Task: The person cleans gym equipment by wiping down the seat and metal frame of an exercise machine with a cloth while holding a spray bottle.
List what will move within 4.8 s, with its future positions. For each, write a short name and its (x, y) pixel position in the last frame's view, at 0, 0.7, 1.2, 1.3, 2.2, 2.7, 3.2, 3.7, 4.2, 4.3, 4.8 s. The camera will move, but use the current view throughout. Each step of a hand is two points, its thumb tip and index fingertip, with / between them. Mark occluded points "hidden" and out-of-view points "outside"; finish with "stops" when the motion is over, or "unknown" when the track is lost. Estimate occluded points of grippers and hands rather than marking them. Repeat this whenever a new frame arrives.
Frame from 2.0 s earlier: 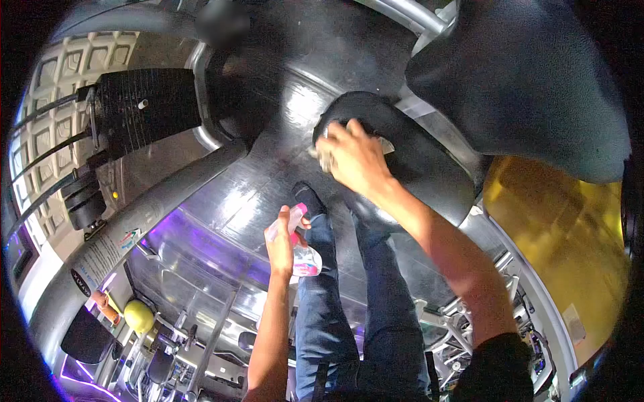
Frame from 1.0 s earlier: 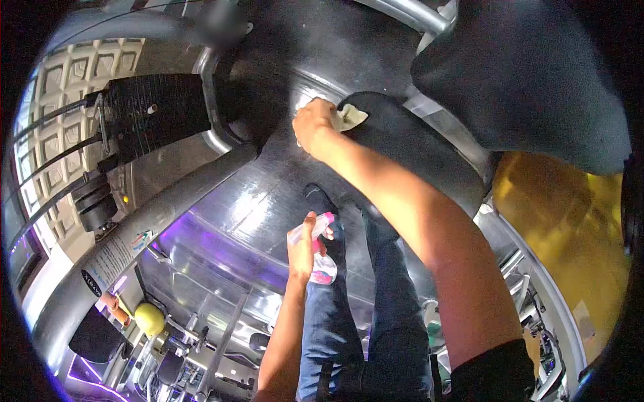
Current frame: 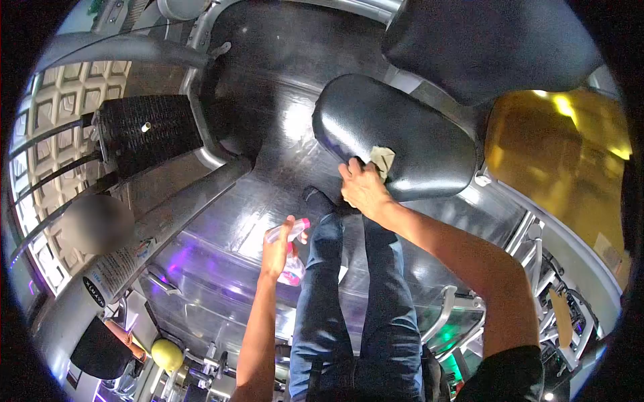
clear spray bottle with pink nozzle: (290, 254) (286, 253) (295, 258) (302, 257) (281, 254) (336, 186) (353, 172) (351, 167) stops
beige cleaning cloth: (378, 164) (384, 177) (356, 157) (378, 180) (336, 166) (397, 207) (382, 191) (452, 192) (445, 206) (460, 201) (408, 191)
left hand: (290, 213)/(304, 228) (285, 217)/(299, 233) (301, 223)/(309, 240) (310, 221)/(316, 239) (267, 221)/(283, 234) (353, 136)/(359, 155) (392, 125)/(393, 146) (391, 126)/(380, 149) (386, 124)/(375, 147) stops
right hand: (355, 187)/(358, 183) (377, 190)/(367, 180) (369, 160)/(359, 146) (387, 183)/(378, 171) (364, 174)/(362, 155) (412, 201)/(409, 204) (380, 188)/(391, 183) (454, 189)/(457, 193) (452, 198)/(444, 200) (465, 195)/(458, 199) (404, 194)/(421, 187)

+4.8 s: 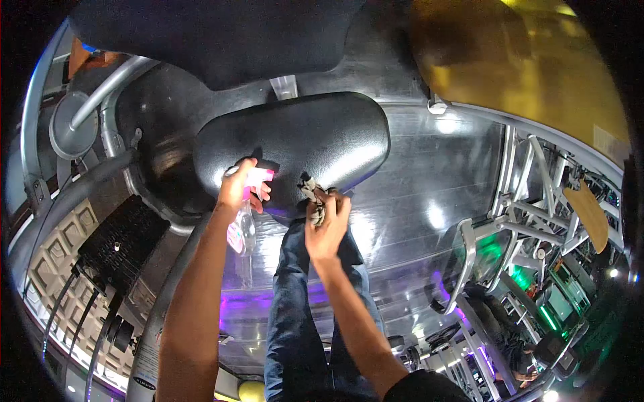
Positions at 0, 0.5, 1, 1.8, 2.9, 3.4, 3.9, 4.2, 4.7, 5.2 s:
clear spray bottle with pink nozzle: (243, 212) (242, 211) (244, 211) (273, 366) outside outside outside outside outside outside
beige cleaning cloth: (316, 199) (328, 177) (310, 235) (389, 366) (600, 311) hidden (584, 346) (566, 327) (564, 333) (577, 362)
left hand: (252, 153)/(266, 175) (252, 154)/(265, 176) (253, 152)/(268, 172) (254, 356)/(285, 331) unknown
right hand: (315, 203)/(328, 188) (323, 186)/(339, 172) (306, 230)/(309, 222) (407, 364)/(401, 345) unknown

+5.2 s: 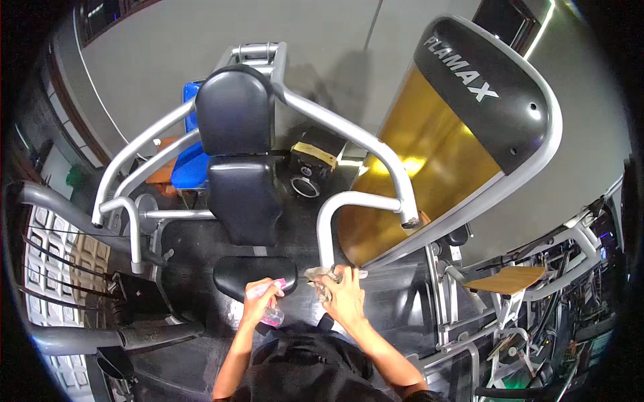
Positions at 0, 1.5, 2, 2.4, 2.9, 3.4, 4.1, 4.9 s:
clear spray bottle with pink nozzle: (271, 305) (298, 337) (305, 325) (313, 306) (311, 295) (303, 291) (298, 277) (294, 279)
beige cleaning cloth: (324, 282) (335, 303) (344, 255) (344, 274) (326, 254) (316, 242) (320, 236) (343, 253)
left hand: (277, 281)/(280, 292) (292, 313)/(298, 320) (301, 301)/(304, 305) (319, 284)/(314, 287) (323, 278)/(314, 278) (327, 278)/(308, 278) (329, 280)/(300, 263) (327, 282)/(297, 269)
right hand: (322, 291)/(320, 277) (345, 280)/(327, 281) (340, 257)/(340, 249) (336, 274)/(339, 266) (328, 260)/(325, 250) (325, 243)/(315, 238) (329, 242)/(317, 231) (330, 253)/(335, 247)

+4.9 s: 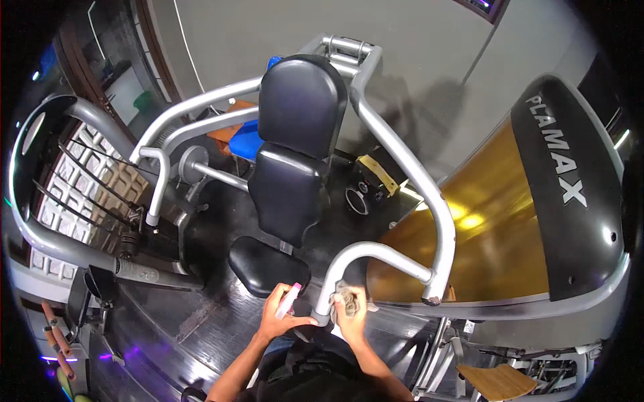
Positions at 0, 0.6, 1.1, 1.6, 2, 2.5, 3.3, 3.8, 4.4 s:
clear spray bottle with pink nozzle: (287, 301) (285, 316) (294, 310) (305, 297) (299, 294) (299, 282) (313, 260) stops
beige cleaning cloth: (347, 299) (352, 275) (335, 308) (334, 257) (316, 261) (361, 240) (347, 256) (372, 261) (358, 287)
left hand: (316, 320)/(296, 292) (313, 319)/(293, 304) (319, 308)/(303, 297) (335, 299)/(312, 284) (336, 299)/(316, 282) (331, 295)/(315, 272) (336, 278)/(330, 253) stops
right hand: (334, 294)/(342, 290) (348, 261)/(349, 258) (332, 305)/(333, 295) (338, 251)/(341, 245) (329, 269)/(327, 254) (350, 244)/(360, 236) (340, 268)/(336, 255) (370, 258)/(379, 250) (345, 276)/(347, 274)

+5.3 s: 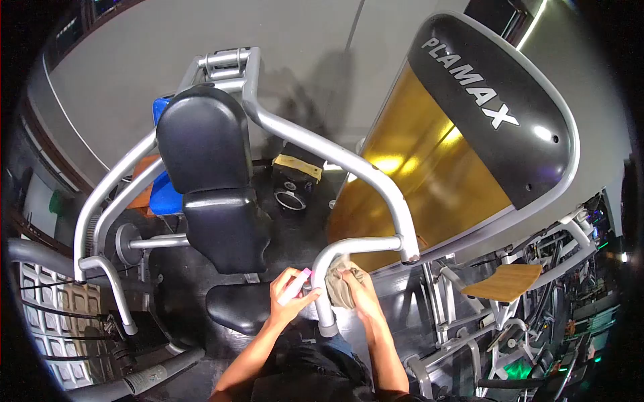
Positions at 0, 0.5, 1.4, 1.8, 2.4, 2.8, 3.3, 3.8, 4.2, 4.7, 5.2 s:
clear spray bottle with pink nozzle: (294, 288) (294, 292) (298, 290) (297, 290) (311, 256) (311, 255) (308, 256) (307, 254) (307, 255) (313, 275) (357, 291)
beige cleaning cloth: (342, 283) (347, 251) (317, 255) (370, 247) (357, 258) (346, 265) (384, 259) (354, 244) (361, 236) (388, 237) (366, 237)
left hand: (322, 289)/(307, 276) (324, 290)/(305, 278) (322, 289)/(308, 280) (321, 287)/(310, 278) (330, 246)/(325, 243) (335, 251)/(325, 246) (333, 252)/(325, 244) (332, 253)/(322, 246) (333, 252)/(322, 246) (340, 254)/(327, 250) (371, 274)/(357, 276)
right hand: (340, 270)/(334, 266) (343, 258)/(345, 243) (318, 261)/(314, 249) (369, 252)/(372, 239) (357, 260)/(363, 252) (333, 259)/(344, 255) (385, 255)/(389, 250) (353, 249)/(359, 236) (355, 232)/(358, 227) (383, 241)/(381, 231) (366, 243)/(357, 231)

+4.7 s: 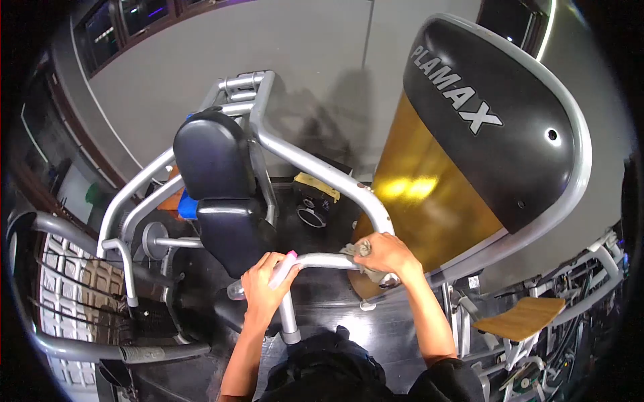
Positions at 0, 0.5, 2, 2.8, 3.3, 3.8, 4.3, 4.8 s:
clear spray bottle with pink nozzle: (270, 278) (298, 299) (319, 309) (318, 312) (319, 311) stops
beige cleaning cloth: (363, 256) (334, 253) (357, 270) (369, 255) (366, 257) (376, 287) (358, 275) (421, 278)
left hand: (299, 264)/(287, 258) (314, 286)/(303, 286) (332, 296)/(328, 297) (331, 302)/(330, 285) (332, 299)/(333, 285) (333, 299)/(332, 287) (333, 301)/(332, 288) (337, 303)/(333, 302)
right hand: (355, 259)/(359, 249) (332, 259)/(327, 246) (375, 277)/(356, 272) (373, 260)/(375, 250) (370, 251)/(371, 245) (390, 284)/(383, 274) (371, 271)/(364, 270) (418, 271)/(414, 265)

